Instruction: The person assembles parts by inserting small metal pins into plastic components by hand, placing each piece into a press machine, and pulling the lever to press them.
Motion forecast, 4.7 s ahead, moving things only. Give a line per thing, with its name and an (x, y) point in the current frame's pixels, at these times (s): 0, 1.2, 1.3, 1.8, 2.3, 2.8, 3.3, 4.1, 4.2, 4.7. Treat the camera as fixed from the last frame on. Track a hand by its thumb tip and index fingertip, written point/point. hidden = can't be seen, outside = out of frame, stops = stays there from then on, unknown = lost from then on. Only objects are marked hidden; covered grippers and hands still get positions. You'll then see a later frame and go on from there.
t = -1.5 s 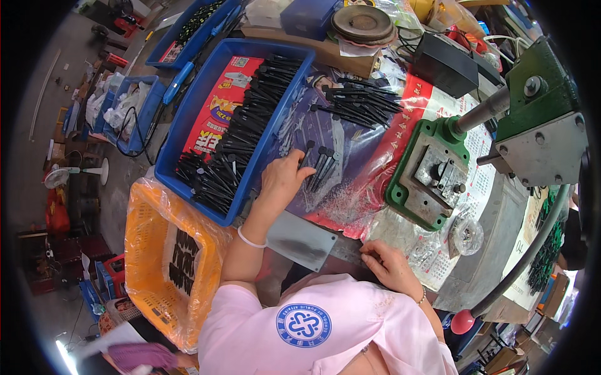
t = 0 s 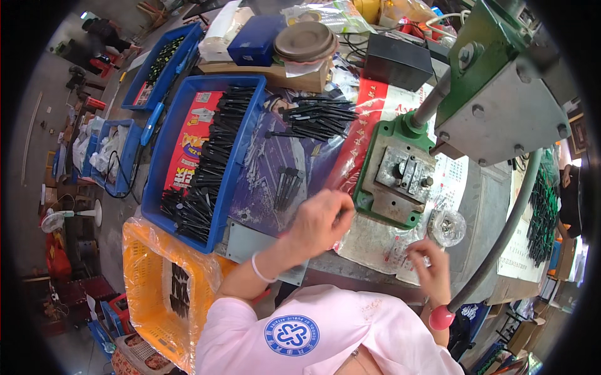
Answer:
black plastic stake: hidden (356, 245) (355, 245) (355, 221) (366, 206) (361, 207) (359, 211) (385, 142) (388, 142) (393, 139)
small metal pin: hidden hidden hidden (455, 218) (393, 227) (384, 232) (386, 231) hidden hidden hidden
left hand: (344, 209)/(342, 203) (358, 250)/(362, 244) (358, 250)/(362, 244) (366, 233)/(372, 234) (363, 201)/(379, 206) (361, 207)/(376, 212) (373, 220)/(381, 221) (395, 149)/(398, 151) (396, 151)/(398, 153) (400, 151)/(401, 150)
right hand: (412, 254)/(412, 249) (449, 225)/(449, 221) (449, 225)/(448, 221) (457, 219)/(456, 219) (395, 237)/(395, 236) (388, 234)/(387, 237) (390, 235)/(390, 238) (397, 251)/(397, 244) (392, 253)/(392, 248) (384, 256)/(383, 250)

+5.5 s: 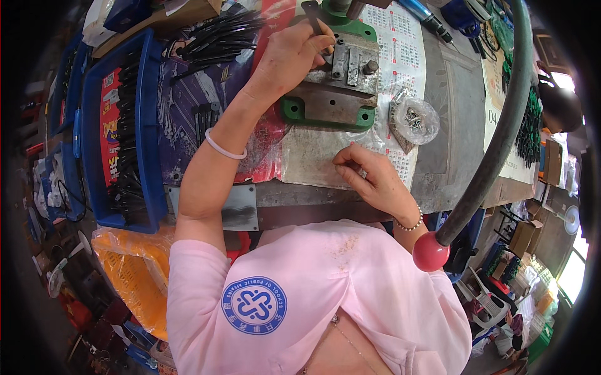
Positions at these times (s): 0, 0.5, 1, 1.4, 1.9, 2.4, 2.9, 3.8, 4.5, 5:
black plastic stake: (317, 28) (344, 37) (350, 30) (344, 37) (342, 36) (341, 26) (260, 108) (241, 149) (236, 164) (237, 151)
press lever with red knob: (504, 139) (504, 139) (504, 139) (510, 130) (515, 140) (513, 132) stops
left hand: (327, 38)/(331, 41) (333, 49)/(337, 43) (342, 47)/(340, 43) (351, 50)/(343, 44) (346, 53)/(340, 47) (343, 43)/(330, 38) (273, 98)/(292, 117) (248, 143)/(267, 161) (245, 156)/(262, 174) (238, 148)/(260, 164)
right hand: (342, 170)/(340, 163) (344, 48)/(349, 35) (349, 34)/(351, 26) (493, 241)/(429, 204) (445, 236)/(421, 221) (459, 245)/(422, 239) (318, 165)/(315, 152) (338, 192)/(301, 191) outside (357, 339)/(255, 285)

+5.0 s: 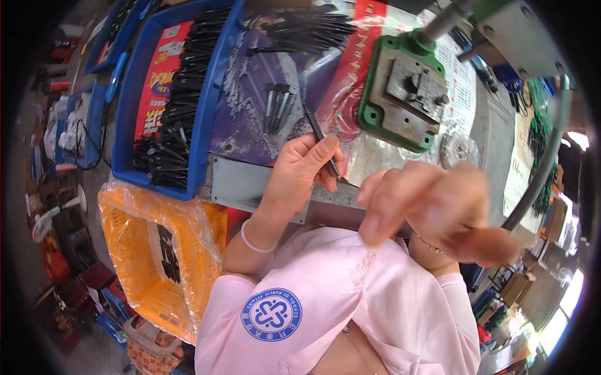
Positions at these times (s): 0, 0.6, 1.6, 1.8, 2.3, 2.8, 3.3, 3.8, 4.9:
black plastic stake: (320, 138) (296, 129) (239, 105) (249, 106) (254, 113) (254, 113) (254, 113) hidden hidden
black plastic stake: (272, 50) (272, 50) (272, 50) (272, 50) (272, 50) (272, 50) (267, 58) (254, 76) hidden
left hand: (318, 136)/(331, 157) (303, 123)/(316, 143) (250, 114)/(236, 108) (258, 114)/(245, 106) (248, 124)/(248, 119) (251, 135)/(247, 124) (264, 60)/(259, 52) (268, 76)/(264, 74) (372, 168)/(372, 160)
right hand: (507, 247)/(420, 234) (374, 192)/(366, 190) (359, 189)/(354, 185) (358, 193)/(353, 189) (356, 198)/(352, 192) (350, 200)/(345, 192) (365, 200)/(361, 190) (454, 148)/(456, 140) (450, 157)/(455, 156)

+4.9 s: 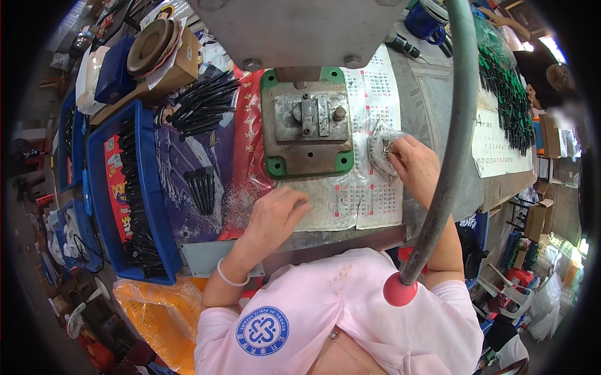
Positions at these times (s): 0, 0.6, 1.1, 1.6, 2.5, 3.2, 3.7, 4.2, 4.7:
black plastic stake: hidden (281, 191) (276, 184) (274, 187) (274, 181) (277, 88) (288, 92) (300, 91) (302, 95)
small metal pin: hidden (343, 190) (316, 195) (314, 199) (316, 199) hidden hidden hidden hidden
left hand: (306, 208)/(305, 199) (304, 200)/(309, 195) (289, 187)/(302, 182) (281, 191)/(293, 184) (282, 180)/(298, 180) (291, 96)/(296, 98) (297, 100)/(298, 98) (302, 104)/(302, 98) (302, 108)/(302, 102)
right hand: (394, 156)/(399, 154) (348, 192)/(351, 191) (319, 201)/(322, 201) (322, 199)/(323, 205) (327, 204)/(327, 200) (334, 220)/(335, 214) (328, 222)/(330, 216) (326, 209)/(326, 201) (298, 103)/(304, 90)

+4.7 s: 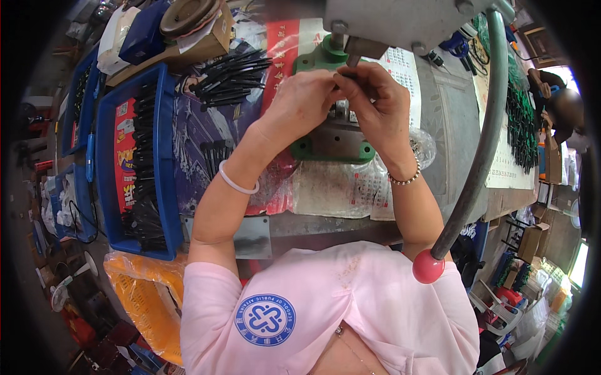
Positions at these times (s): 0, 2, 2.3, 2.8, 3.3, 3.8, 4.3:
black plastic stake: (340, 79) (282, 129) (265, 138) (252, 143) (222, 163) (208, 164) hidden
small metal pin: hidden (320, 155) (304, 155) (293, 149) hidden hidden hidden
left hand: (336, 91)/(337, 86) (284, 117)/(310, 136) (262, 129)/(292, 137) (249, 134)/(282, 138) (232, 160)/(244, 157) (214, 172)/(203, 169) (225, 109)/(221, 100)
right hand: (339, 84)/(346, 73) (342, 175)/(338, 163) (307, 170)/(306, 159) (321, 156)/(315, 161) (335, 177)/(333, 181) (313, 206)/(313, 204) (320, 211)/(317, 205)

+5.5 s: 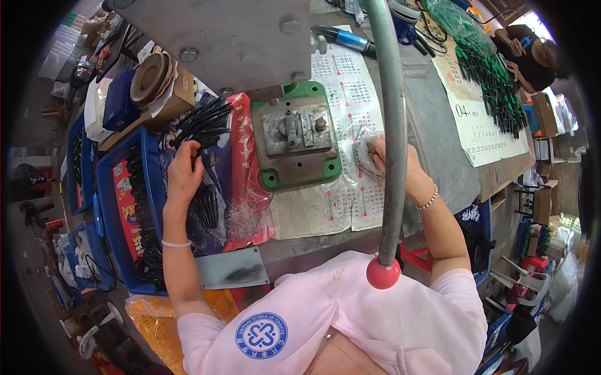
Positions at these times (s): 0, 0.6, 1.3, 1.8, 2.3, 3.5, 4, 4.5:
black plastic stake: (195, 157) (263, 207) (274, 207) (261, 202) (268, 203) (247, 122) (263, 106) (277, 104)
small metal pin: hidden (385, 146) (326, 182) (293, 210) (296, 212) hidden hidden hidden
left hand: (196, 159)/(197, 146) (267, 209)/(265, 194) (283, 213)/(285, 208) (263, 203)/(275, 195) (264, 205)/(279, 196) (256, 122)/(267, 118) (273, 113)/(281, 113) (279, 115)/(284, 111)
right hand: (378, 155)/(379, 152) (388, 147)/(389, 149) (330, 180)/(335, 179) (302, 215)/(301, 210) (304, 214)/(306, 205) (334, 196)/(330, 185) (329, 220)/(326, 214) (321, 204)/(319, 199)

